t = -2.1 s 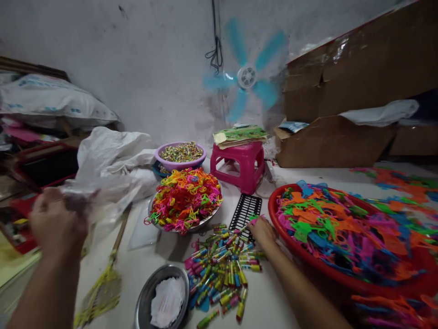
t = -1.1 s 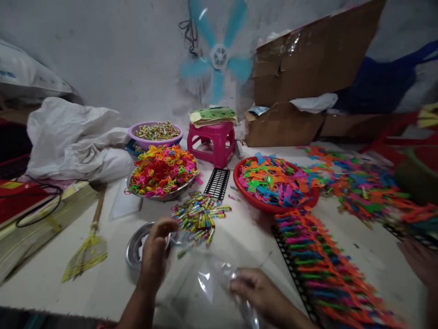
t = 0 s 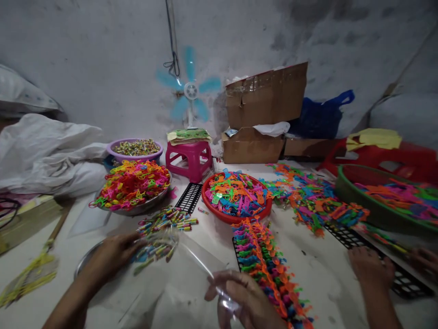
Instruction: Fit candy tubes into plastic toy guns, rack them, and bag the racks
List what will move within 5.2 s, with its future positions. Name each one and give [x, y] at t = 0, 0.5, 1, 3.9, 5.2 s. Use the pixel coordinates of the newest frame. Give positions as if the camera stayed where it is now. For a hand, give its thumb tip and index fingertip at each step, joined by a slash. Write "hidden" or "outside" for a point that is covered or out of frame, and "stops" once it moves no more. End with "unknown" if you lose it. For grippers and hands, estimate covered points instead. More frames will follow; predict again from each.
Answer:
clear plastic bag: [179, 274] [163, 286] [162, 279] [170, 183] [182, 229]
black rack filled with toy guns: [267, 271] [267, 271] [267, 271] [207, 287] [195, 290]
left hand: [144, 243]/[141, 247] [121, 252]/[117, 251] [112, 254]/[112, 254] [151, 191]/[149, 184] [173, 255]/[178, 266]
right hand: [221, 282]/[210, 287] [226, 278]/[221, 300] [211, 264]/[207, 270] [212, 255]/[212, 252] [209, 263]/[211, 267]

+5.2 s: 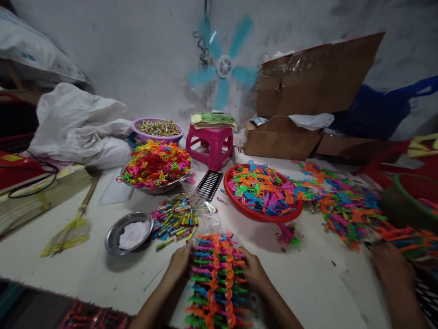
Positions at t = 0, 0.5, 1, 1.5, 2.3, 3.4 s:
clear plastic bag: [204, 218] [204, 215] [206, 212] [207, 212] [220, 255] [214, 234]
left hand: [195, 241]/[198, 252] [193, 231]/[194, 239] [194, 229]/[192, 236] [199, 232]/[194, 247] [190, 278]/[186, 289] [195, 268]/[200, 275]
right hand: [233, 257]/[234, 261] [231, 229]/[234, 236] [231, 231]/[229, 232] [233, 227]/[234, 235] [251, 294]/[247, 303] [243, 271]/[236, 271]

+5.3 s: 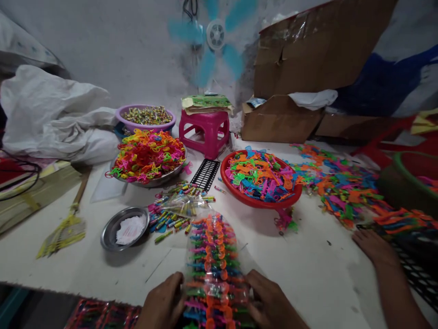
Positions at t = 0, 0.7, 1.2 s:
clear plastic bag: [212, 251] [222, 254] [219, 257]
black rack filled with toy guns: [214, 272] [225, 272] [219, 263]
left hand: [180, 291]/[184, 290] [192, 284]/[191, 297] [179, 246]/[169, 271]
right hand: [251, 295]/[246, 294] [256, 317]/[249, 324] [265, 245]/[276, 264]

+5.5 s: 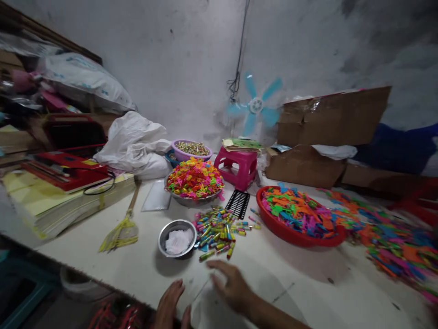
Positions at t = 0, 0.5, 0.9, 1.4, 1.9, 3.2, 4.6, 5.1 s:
handful of yellow candy tubes: hidden hidden [232, 253] [248, 269] [238, 265] [251, 263] hidden hidden
left hand: [179, 305]/[183, 287] [211, 255]/[213, 249] [228, 260]/[223, 251] [245, 275]/[242, 257] [237, 269]/[239, 267] [254, 265]/[255, 256] unknown
right hand: [213, 275]/[205, 266] [244, 225]/[245, 219] [261, 248]/[258, 239] [275, 257]/[266, 247] [270, 271]/[268, 273] [274, 270]/[269, 264] unknown

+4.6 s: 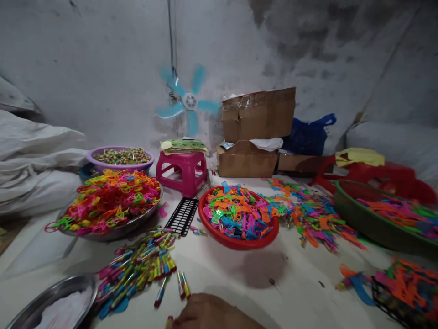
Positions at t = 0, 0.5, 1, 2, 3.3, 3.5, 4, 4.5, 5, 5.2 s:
green plastic toy gun: hidden hidden [221, 277] [207, 299] outside outside [237, 307] [255, 271] stops
orange plastic toy gun: hidden hidden [225, 268] [185, 301] outside outside [241, 319] [256, 280] stops
orange plastic toy gun: hidden hidden hidden hidden [183, 314] [183, 314] [183, 314] [185, 302] outside outside
green plastic toy gun: hidden hidden hidden hidden hidden hidden [206, 304] [196, 306] outside outside

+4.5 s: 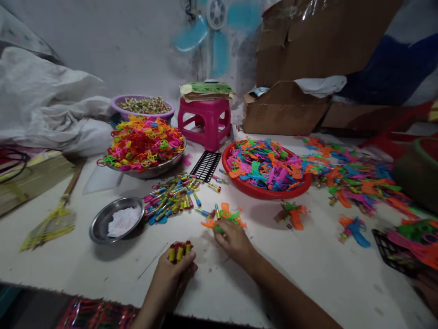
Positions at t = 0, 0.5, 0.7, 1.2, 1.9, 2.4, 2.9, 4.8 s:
handful of yellow candy tubes: [179, 252] [189, 244] [186, 246] [199, 258] [217, 269] [201, 252] [207, 246] [188, 247]
orange plastic toy gun: [211, 223] [212, 244] [211, 252] [230, 241] [236, 253] [302, 231] stops
green plastic toy gun: [219, 228] [228, 254] [215, 270] [223, 231] [230, 240] [228, 215] [234, 250] [222, 217]
orange plastic toy gun: hidden [231, 227] [231, 227] [231, 227] [231, 227] [226, 220] [222, 235] [217, 216]
left hand: [199, 248]/[191, 249] [202, 238]/[203, 238] [202, 242]/[204, 246] [217, 259]/[211, 257] [229, 270]/[226, 263] [215, 250]/[213, 248] [221, 244]/[215, 241] [201, 241]/[199, 237]
right hand: [212, 230]/[210, 234] [217, 251]/[216, 269] [223, 282]/[214, 252] [223, 242]/[225, 255] [239, 244]/[240, 258] [229, 213]/[235, 214] [228, 255]/[233, 266] [210, 219]/[217, 217]

